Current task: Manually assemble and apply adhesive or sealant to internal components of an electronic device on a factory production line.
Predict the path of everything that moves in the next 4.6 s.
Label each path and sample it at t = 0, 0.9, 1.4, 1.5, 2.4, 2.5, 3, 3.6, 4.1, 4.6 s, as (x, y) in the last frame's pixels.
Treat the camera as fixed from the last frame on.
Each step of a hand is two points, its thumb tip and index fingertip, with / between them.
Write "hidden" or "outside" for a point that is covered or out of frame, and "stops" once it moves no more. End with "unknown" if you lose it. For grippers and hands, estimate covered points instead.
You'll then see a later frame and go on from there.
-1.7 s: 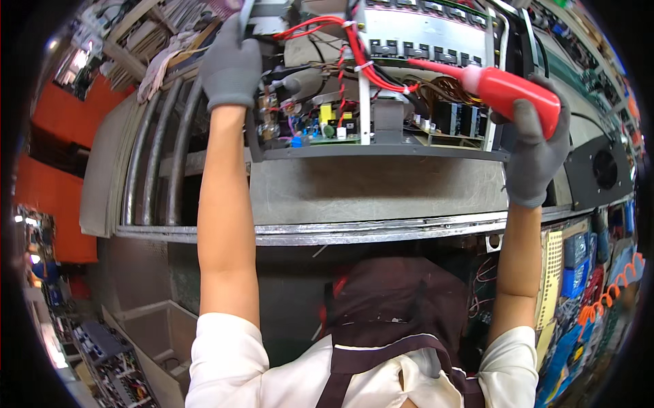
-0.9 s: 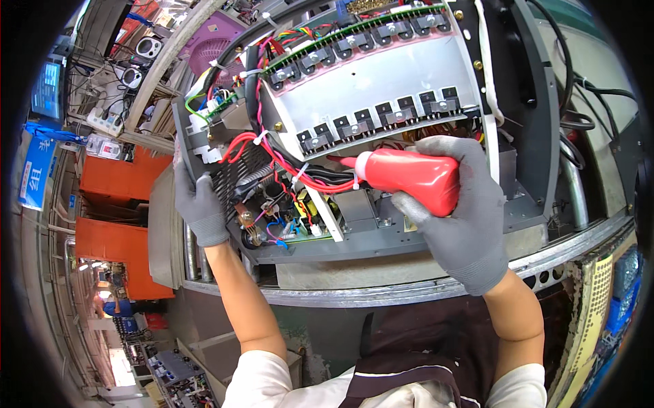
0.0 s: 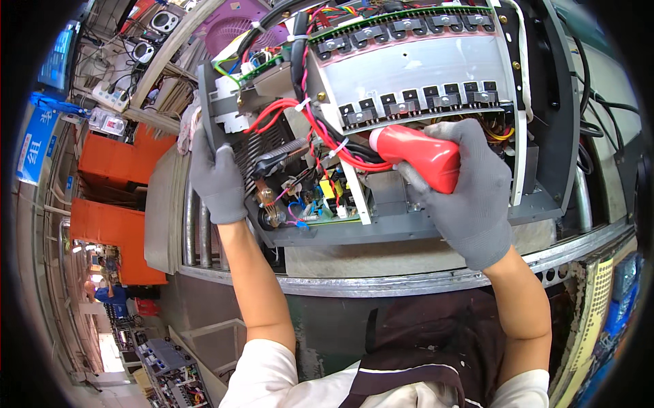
red squeeze bottle of adhesive: (415, 154) (471, 169) (358, 216) (356, 212) (354, 183) (357, 181) (359, 190) (343, 247) (330, 233) (348, 244)
open electronic device chassis: (378, 114) (332, 139) (324, 138) (326, 133) (306, 149) (319, 136) (323, 137) (354, 146) (367, 141) (363, 144)
left hand: (222, 147)/(207, 120) (218, 137)/(202, 115) (229, 130)/(224, 114) (232, 127)/(229, 111) (213, 134)/(216, 121) (224, 125)/(229, 113) (227, 125)/(229, 108) (222, 132)/(210, 109) stops
right hand: (408, 165)/(437, 139) (479, 184)/(514, 149) (372, 219)/(342, 209) (370, 216)/(341, 205) (358, 192)/(352, 163) (359, 187)/(353, 160) (368, 197)/(350, 175) (344, 254)/(348, 236) (335, 237)/(328, 218) (346, 252)/(366, 223)

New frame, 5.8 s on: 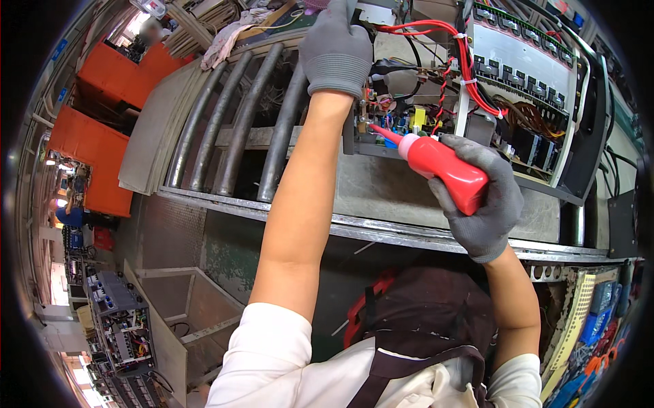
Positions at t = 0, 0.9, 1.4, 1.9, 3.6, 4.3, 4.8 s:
red squeeze bottle of adhesive: (442, 168) (535, 139) (517, 150) (492, 168) (545, 156) (559, 162) (555, 163)
open electronic device chassis: (478, 90) (478, 83) (479, 84) (478, 85) (488, 65) (503, 61) (485, 73)
left hand: (354, 21)/outside (352, 20)/outside (354, 20)/outside (353, 20)/outside (328, 22)/(321, 8) (336, 14)/(327, 1) unknown
right hand: (429, 179)/(462, 149) (560, 134)/(549, 120) (522, 147)/(545, 121) (468, 176)/(502, 142) (569, 164)/(551, 148) (584, 180)/(557, 152) (577, 182)/(552, 156)

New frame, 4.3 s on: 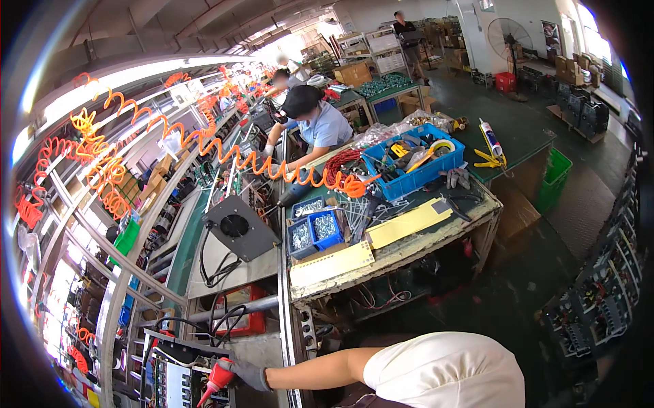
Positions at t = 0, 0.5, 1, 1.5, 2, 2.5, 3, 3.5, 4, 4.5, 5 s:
red squeeze bottle of adhesive: (220, 376) (223, 376) (224, 378) (238, 355) (220, 388) (221, 387) (211, 382) (206, 387) (197, 390) (198, 389) (212, 354)
open electronic device chassis: (186, 382) (198, 396) outside outside outside outside stops
right hand: (219, 359)/(218, 371) (224, 360)/(222, 372) (231, 374)/(227, 374) (234, 340)/(234, 352) (218, 390)/(205, 372) (218, 390)/(209, 373) (211, 387)/(201, 369) (207, 397)/(196, 380) (201, 398)/(189, 382) (194, 394)/(187, 380) (202, 341)/(205, 345)

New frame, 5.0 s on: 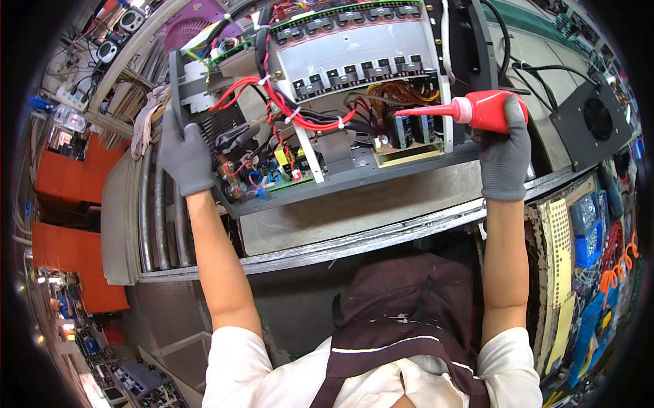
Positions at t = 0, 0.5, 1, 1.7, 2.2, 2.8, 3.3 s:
red squeeze bottle of adhesive: (486, 110) (498, 125) (499, 154) (449, 207) (442, 212) (441, 220) (479, 245)
open electronic device chassis: (325, 97) (324, 101) (335, 122) (325, 134) (338, 139) (374, 114) (397, 139)
left hand: (185, 126)/(168, 104) (178, 139)/(159, 118) (197, 198)/(168, 184) (213, 205)/(176, 203) (217, 205)/(178, 196) (235, 180)/(190, 179) (280, 216)/(234, 187)
right hand: (515, 99)/(495, 95) (526, 114)/(502, 105) (528, 144)/(504, 131) (460, 210)/(468, 197) (463, 212)/(455, 199) (452, 218)/(447, 207) (504, 247)/(487, 237)

